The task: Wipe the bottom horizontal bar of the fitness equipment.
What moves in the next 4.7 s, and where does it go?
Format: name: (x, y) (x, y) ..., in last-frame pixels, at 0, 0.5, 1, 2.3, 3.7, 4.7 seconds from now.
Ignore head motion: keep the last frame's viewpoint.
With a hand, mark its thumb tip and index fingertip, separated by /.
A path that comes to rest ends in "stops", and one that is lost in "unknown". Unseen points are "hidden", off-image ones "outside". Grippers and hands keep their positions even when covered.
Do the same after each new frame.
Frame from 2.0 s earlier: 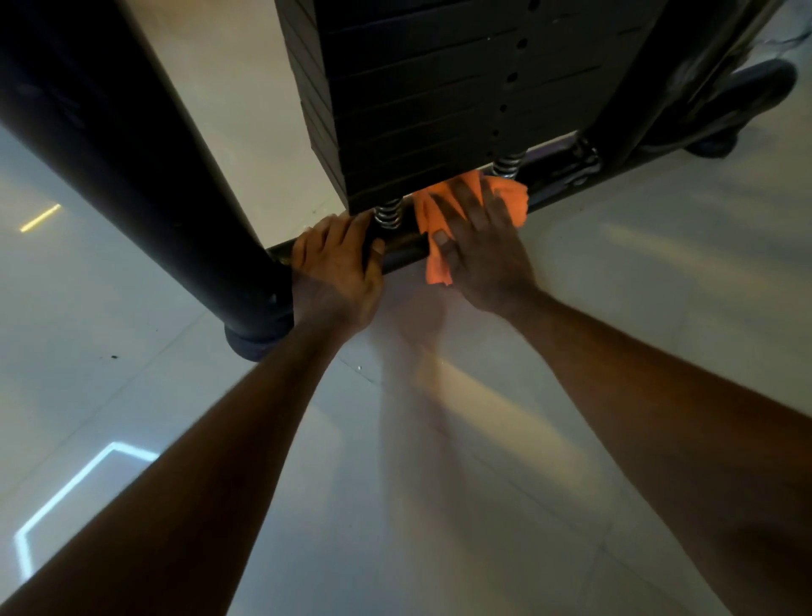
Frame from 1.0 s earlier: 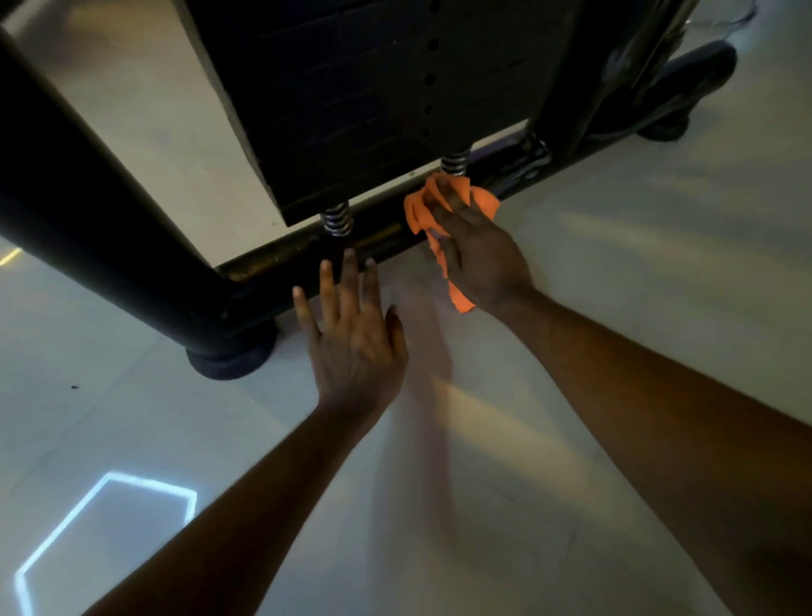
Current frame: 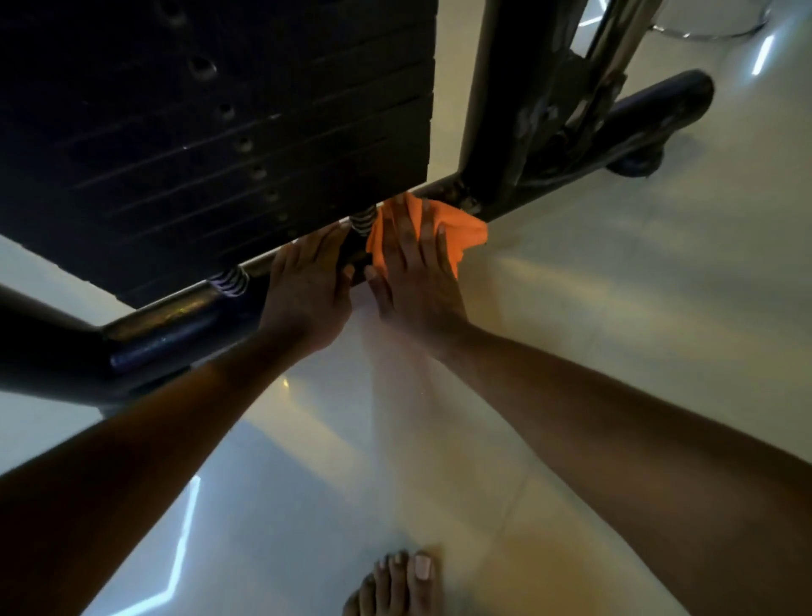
orange cleaning cloth: (426, 232) (436, 229) (442, 221) (451, 213) (437, 215) (474, 260)
left hand: (344, 263)/(339, 222) (364, 254)/(342, 223) (349, 263)/(344, 223) (369, 264)/(343, 226) (360, 264)/(343, 225) (394, 298)/(381, 254)
right hand: (373, 264)/(391, 210) (392, 263)/(393, 216) (405, 253)/(417, 201) (428, 231)/(435, 187) (389, 246)/(391, 208) (473, 240)/(454, 213)

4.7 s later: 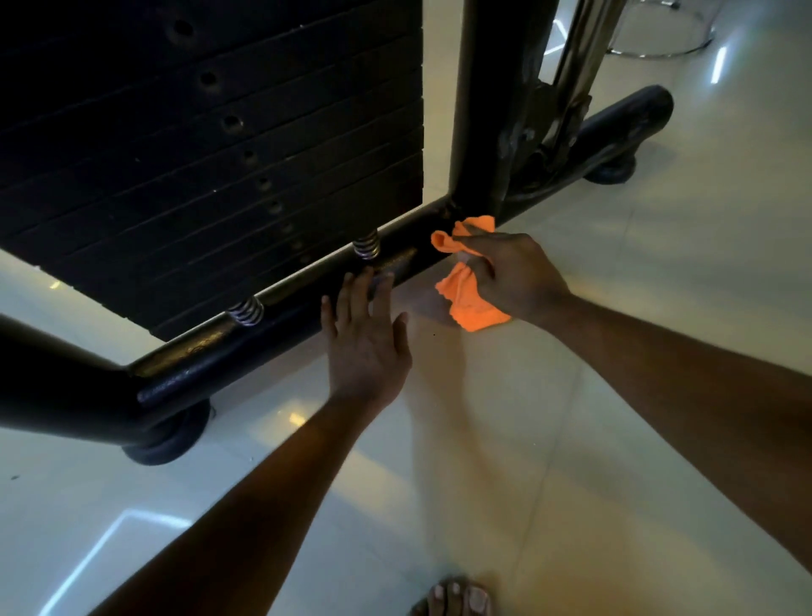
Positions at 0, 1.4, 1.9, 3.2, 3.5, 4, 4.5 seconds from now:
orange cleaning cloth: (469, 272) (542, 191) (544, 177) (598, 135) (597, 137) (631, 122) (637, 115)
left hand: (399, 313)/(382, 274) (476, 210)/(431, 183) (482, 210)/(432, 185) (553, 167)/(522, 147) (550, 164)/(520, 146) (566, 172)/(526, 149) (622, 196)/(609, 160)
right hand: (466, 253)/(446, 231) (521, 213)/(515, 186) (521, 200)/(513, 179) (583, 150)/(573, 124) (579, 160)/(569, 131) (614, 134)/(608, 109) (613, 130)/(599, 104)

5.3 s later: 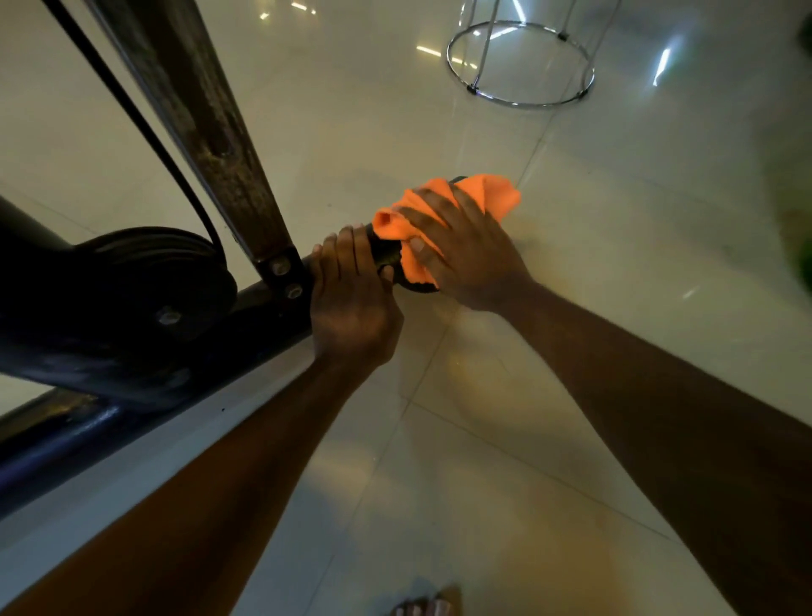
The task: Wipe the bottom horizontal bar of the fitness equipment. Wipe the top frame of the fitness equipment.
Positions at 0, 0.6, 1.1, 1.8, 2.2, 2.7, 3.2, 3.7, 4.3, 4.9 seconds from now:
orange cleaning cloth: (444, 218) (447, 214) (431, 219) (451, 222) (499, 282) hidden hidden hidden hidden hidden
left hand: (374, 265)/(347, 229) (375, 265)/(347, 229) (375, 265)/(346, 229) (379, 265)/(351, 228) (434, 311)/(413, 268) unknown
right hand: (413, 236)/(403, 202) (416, 229)/(412, 196) (405, 232)/(403, 209) (446, 223)/(444, 198) (501, 268)/(489, 234) unknown

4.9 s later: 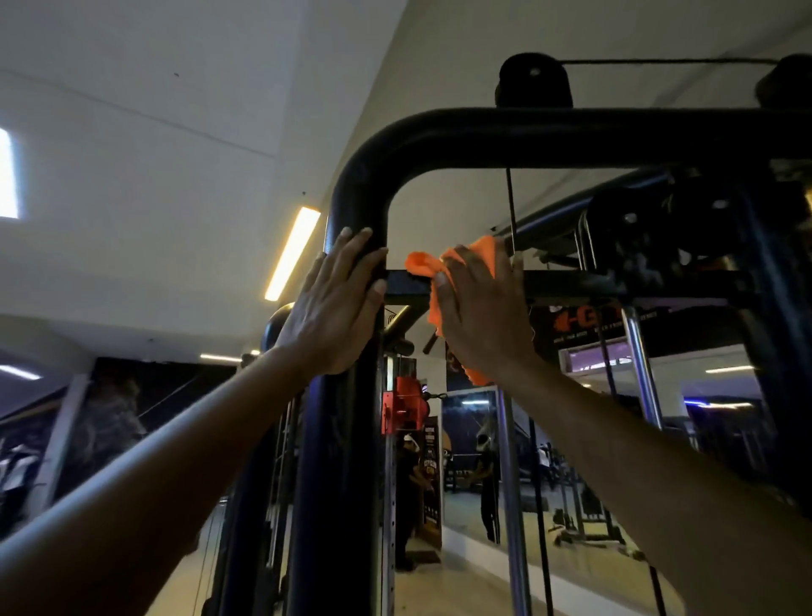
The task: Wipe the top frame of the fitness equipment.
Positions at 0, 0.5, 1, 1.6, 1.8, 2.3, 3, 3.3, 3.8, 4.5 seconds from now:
orange cleaning cloth: (462, 292) (438, 293) (418, 298) (452, 303) (462, 303) (532, 303) (565, 299) (574, 296) (597, 302) (662, 240)
left hand: (380, 280)/(379, 251) (365, 276)/(362, 237) (365, 277)/(369, 242) (367, 284)/(379, 254) (370, 284)/(381, 255) (381, 308)/(393, 275) (498, 283)/(490, 256) (509, 283)/(500, 254) (546, 290)/(540, 252) (609, 244)/(594, 215)
right hand: (444, 276)/(449, 259) (419, 280)/(424, 256) (397, 286)/(404, 254) (434, 288)/(439, 253) (436, 277)/(442, 252) (520, 269)/(524, 234) (531, 295)/(530, 254) (551, 279)/(545, 248) (578, 283)/(571, 250) (634, 238)/(647, 195)

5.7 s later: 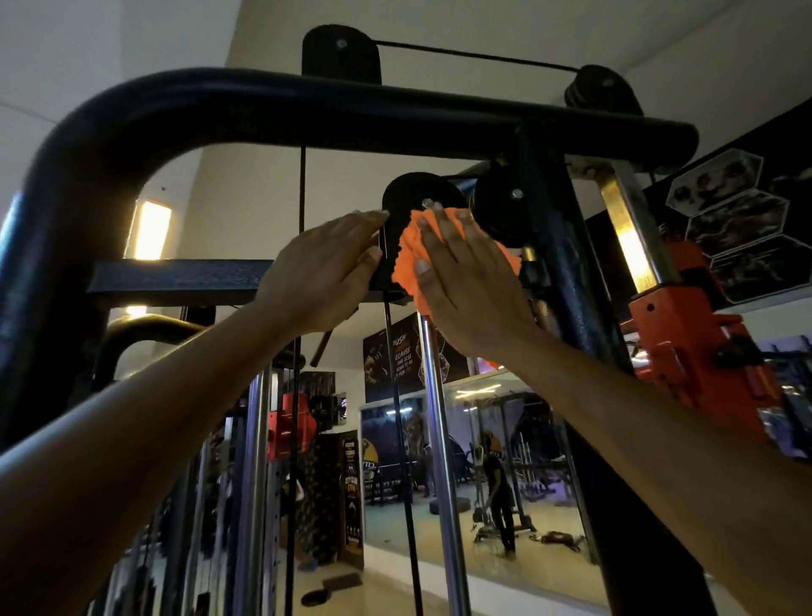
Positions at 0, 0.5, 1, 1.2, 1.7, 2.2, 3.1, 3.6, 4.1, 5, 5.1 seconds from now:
orange cleaning cloth: (450, 264) (445, 259) (494, 283) (488, 288) (511, 287) (552, 290) (573, 279) (574, 259) (564, 237) (555, 201) (542, 177)
left hand: (377, 250)/(380, 207) (378, 248)/(378, 203) (386, 255)/(398, 217) (415, 272)/(425, 236) (427, 270)/(433, 229) (442, 274)/(449, 239) (511, 246)/(514, 212) (520, 235)/(517, 191) (517, 215)/(515, 179) (521, 200)/(510, 164) (522, 198)/(511, 164)
right hand: (422, 260)/(427, 214) (412, 242)/(418, 197) (479, 274)/(482, 228) (456, 298)/(451, 248) (472, 276)/(470, 241) (515, 276)/(519, 228) (554, 276)/(566, 227) (565, 257)/(592, 213) (556, 233)/(579, 186) (555, 192)/(566, 152) (544, 166)/(555, 132)

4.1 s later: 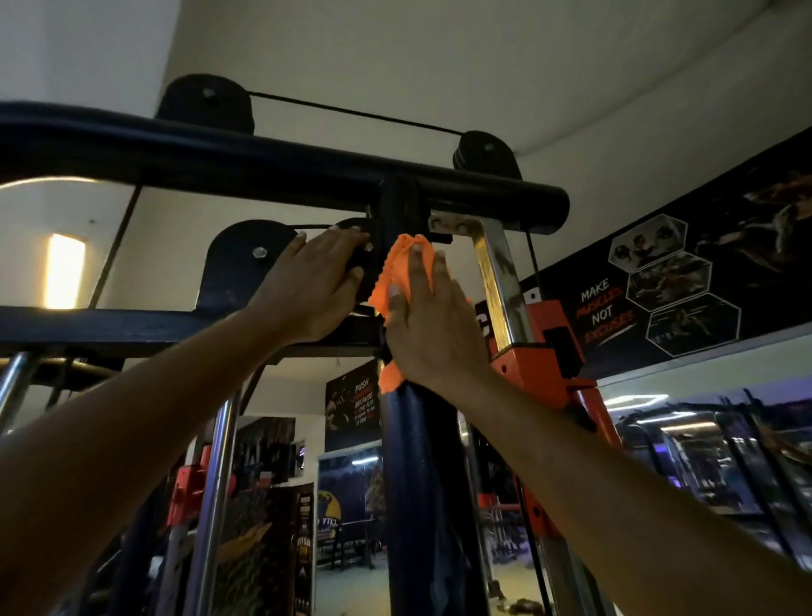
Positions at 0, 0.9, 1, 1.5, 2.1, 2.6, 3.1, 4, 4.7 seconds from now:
orange cleaning cloth: (406, 295) (405, 257) (398, 233) (402, 234) (405, 263) (412, 313) (409, 371) (415, 443) (419, 412)
left hand: (359, 270)/(362, 233) (364, 255)/(363, 219) (364, 253)/(364, 219) (366, 261)/(364, 223) (364, 270)/(362, 231) (359, 295)/(356, 248) (349, 323)/(355, 277) (348, 357)/(356, 306) (357, 379)/(364, 382)
right hand: (393, 291)/(421, 243) (400, 248)/(417, 210) (393, 222)/(411, 191) (394, 226)/(414, 194) (400, 260)/(414, 219) (408, 302)/(424, 257) (399, 360)/(412, 305) (400, 425)/(410, 362) (404, 416)/(416, 353)

